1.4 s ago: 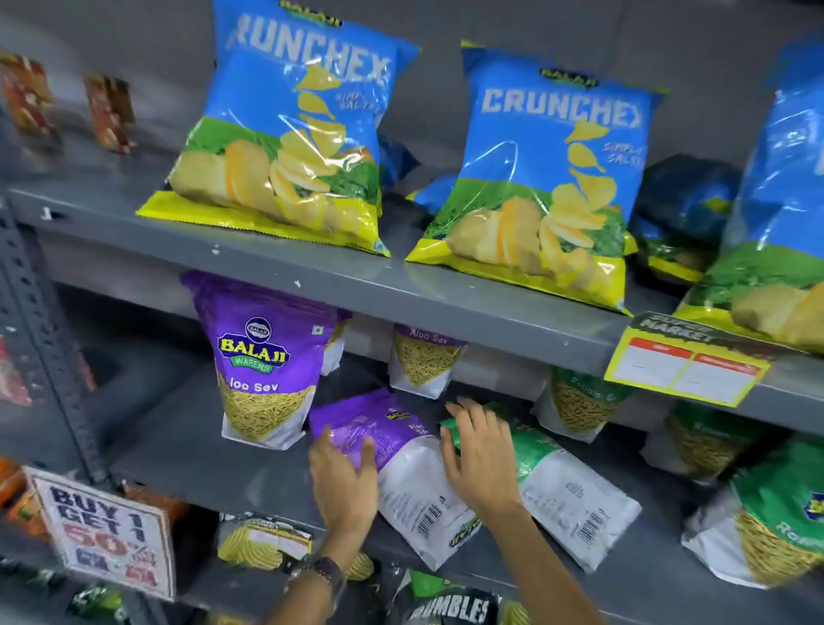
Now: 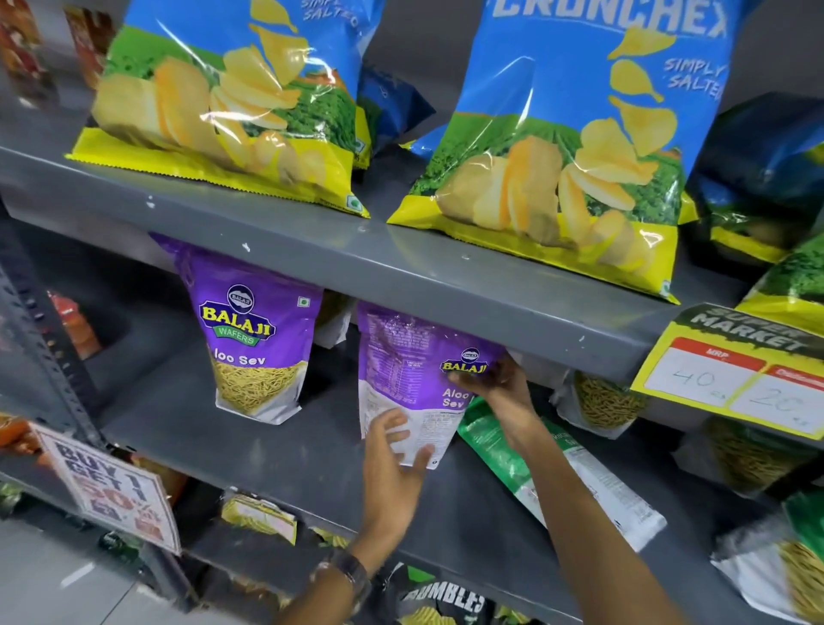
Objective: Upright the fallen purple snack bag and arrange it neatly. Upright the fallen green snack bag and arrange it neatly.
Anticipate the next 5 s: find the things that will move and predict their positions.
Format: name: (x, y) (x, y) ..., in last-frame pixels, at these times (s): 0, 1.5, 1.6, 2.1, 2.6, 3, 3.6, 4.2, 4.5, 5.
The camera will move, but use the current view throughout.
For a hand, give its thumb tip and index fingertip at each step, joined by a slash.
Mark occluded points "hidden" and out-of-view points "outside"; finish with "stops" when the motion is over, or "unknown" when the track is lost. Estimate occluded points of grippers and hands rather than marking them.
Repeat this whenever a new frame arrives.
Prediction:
green Balaji Ratlami Sev bag: (566, 474) (566, 474) (566, 474) (550, 478) (645, 471) (663, 477) (680, 493) (657, 474) (665, 479) (665, 479)
green Balaji Ratlami Sev bag: (788, 567) (788, 567) (788, 567) (788, 567) (788, 567) (788, 567) (788, 567) (788, 567) (788, 567) (821, 549)
left hand: (434, 447)/(411, 414) (372, 408)/(354, 374) (381, 431)/(355, 410) (549, 479)/(525, 475) (614, 471)/(601, 434) (620, 496)/(596, 457) (708, 557)/(627, 461) (625, 493)/(588, 440) (634, 528)/(617, 488) outside/(811, 527)
right hand: (449, 383)/(462, 352) (434, 394)/(468, 374) (460, 409)/(493, 388) (579, 468)/(581, 470) (642, 517)/(671, 484) (715, 465)/(718, 427) (727, 524)/(716, 508) (682, 489)/(721, 464) (765, 499)/(807, 497) outside

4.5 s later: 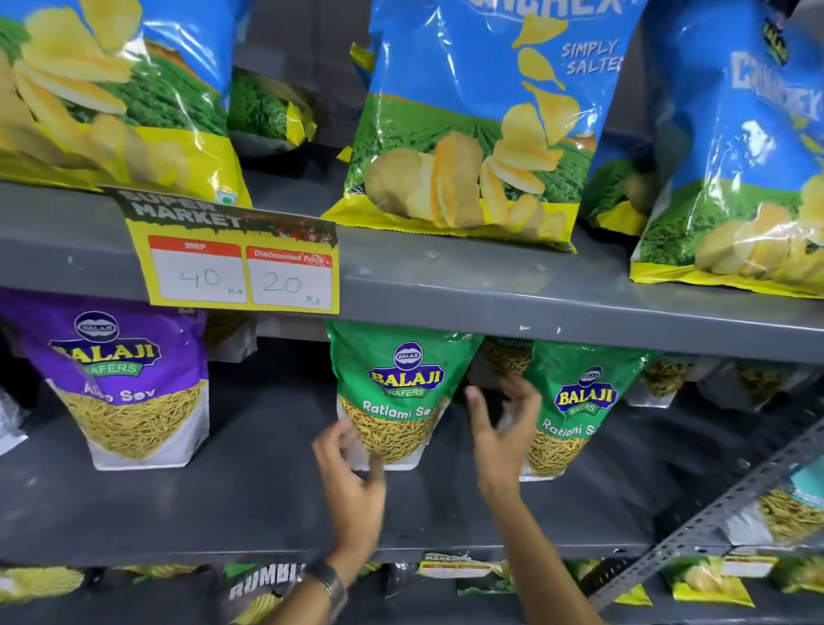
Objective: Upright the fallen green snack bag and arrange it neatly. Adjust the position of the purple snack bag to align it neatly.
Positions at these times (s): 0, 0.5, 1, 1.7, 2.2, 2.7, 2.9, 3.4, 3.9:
purple Balaji Aloo Sev bag: (122, 379) (122, 379) (122, 379) (122, 379) (122, 379) (122, 379) (122, 379) (122, 371) (86, 411)
green Balaji Ratlami Sev bag: (397, 394) (397, 394) (397, 394) (400, 391) (415, 420) (425, 433) (431, 448) stops
green Balaji Ratlami Sev bag: (573, 410) (564, 416) (602, 453) stops
left hand: (379, 447)/(354, 416) (529, 411)/(525, 400) (551, 463)/(541, 443) (364, 394)/(335, 383) (370, 442)/(362, 436) (359, 459)/(331, 426) (208, 440)/(188, 420) (75, 384)/(87, 387) (21, 438)/(32, 435)
right hand: (467, 387)/(502, 376) (599, 401)/(592, 397) (648, 453)/(643, 441) (443, 399)/(461, 383) (457, 440)/(459, 445) (473, 465)/(493, 456) (319, 500)/(344, 468) (178, 385)/(175, 381) (155, 434)/(149, 434)

